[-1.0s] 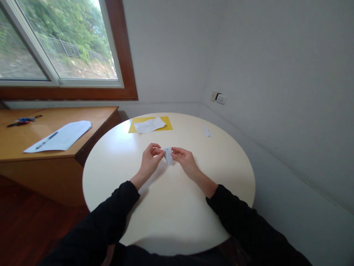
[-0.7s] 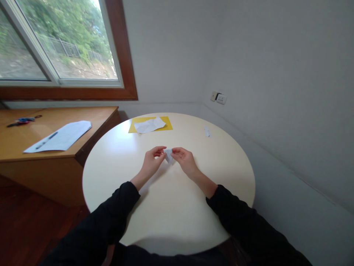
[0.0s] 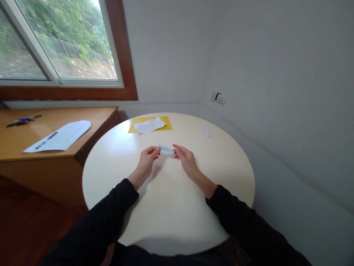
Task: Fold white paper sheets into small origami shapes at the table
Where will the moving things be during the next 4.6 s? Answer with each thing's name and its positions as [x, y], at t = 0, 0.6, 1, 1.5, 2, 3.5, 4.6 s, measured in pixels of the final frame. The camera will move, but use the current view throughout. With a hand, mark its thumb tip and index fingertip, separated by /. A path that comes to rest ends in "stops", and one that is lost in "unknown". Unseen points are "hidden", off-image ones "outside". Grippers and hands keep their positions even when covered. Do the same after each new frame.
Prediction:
white paper origami crane: [166, 151] [167, 151] [169, 152] [170, 155] [168, 157] [167, 158] [167, 153]
left hand: [162, 148]/[161, 150] [165, 151]/[165, 150] [168, 155]/[166, 155] [170, 158]/[168, 158] [171, 158]/[172, 156] [169, 155]/[167, 159] [171, 155]/[166, 154]
right hand: [175, 150]/[172, 146] [167, 158]/[167, 147] [170, 153]/[168, 149] [171, 155]/[167, 151] [171, 158]/[168, 146] [172, 155]/[172, 156] [171, 153]/[171, 152]

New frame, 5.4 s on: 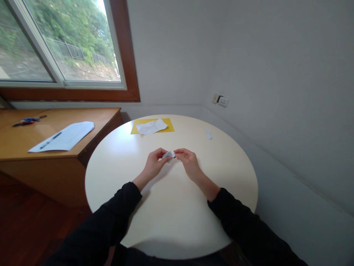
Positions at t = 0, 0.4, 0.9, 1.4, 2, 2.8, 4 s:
right hand: [175, 154]/[174, 152] [175, 154]/[174, 151] [174, 155]/[172, 153] [173, 156]/[173, 155] [173, 156]/[173, 154] [175, 155]/[173, 159] [174, 154]/[174, 158]

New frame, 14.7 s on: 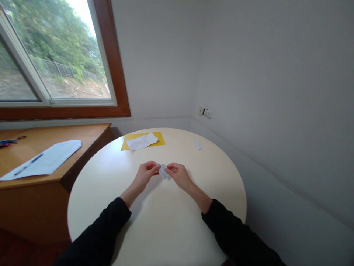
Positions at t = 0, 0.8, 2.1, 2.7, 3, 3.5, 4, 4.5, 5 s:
white paper origami crane: [163, 171] [166, 163] [166, 163] [167, 165] [163, 165] [160, 158] [159, 160] [162, 162] [162, 160]
left hand: [162, 165]/[160, 169] [166, 160]/[165, 164] [164, 164]/[164, 163] [167, 165]/[166, 168] [162, 164]/[162, 168] [157, 161]/[157, 162] [158, 161]/[158, 163] [158, 163]/[158, 169] [156, 160]/[156, 165]
right hand: [164, 169]/[164, 169] [167, 164]/[167, 166] [167, 164]/[168, 166] [165, 168]/[167, 169] [162, 165]/[166, 168] [161, 156]/[163, 160] [159, 161]/[158, 163] [164, 156]/[165, 163] [168, 153]/[167, 160]

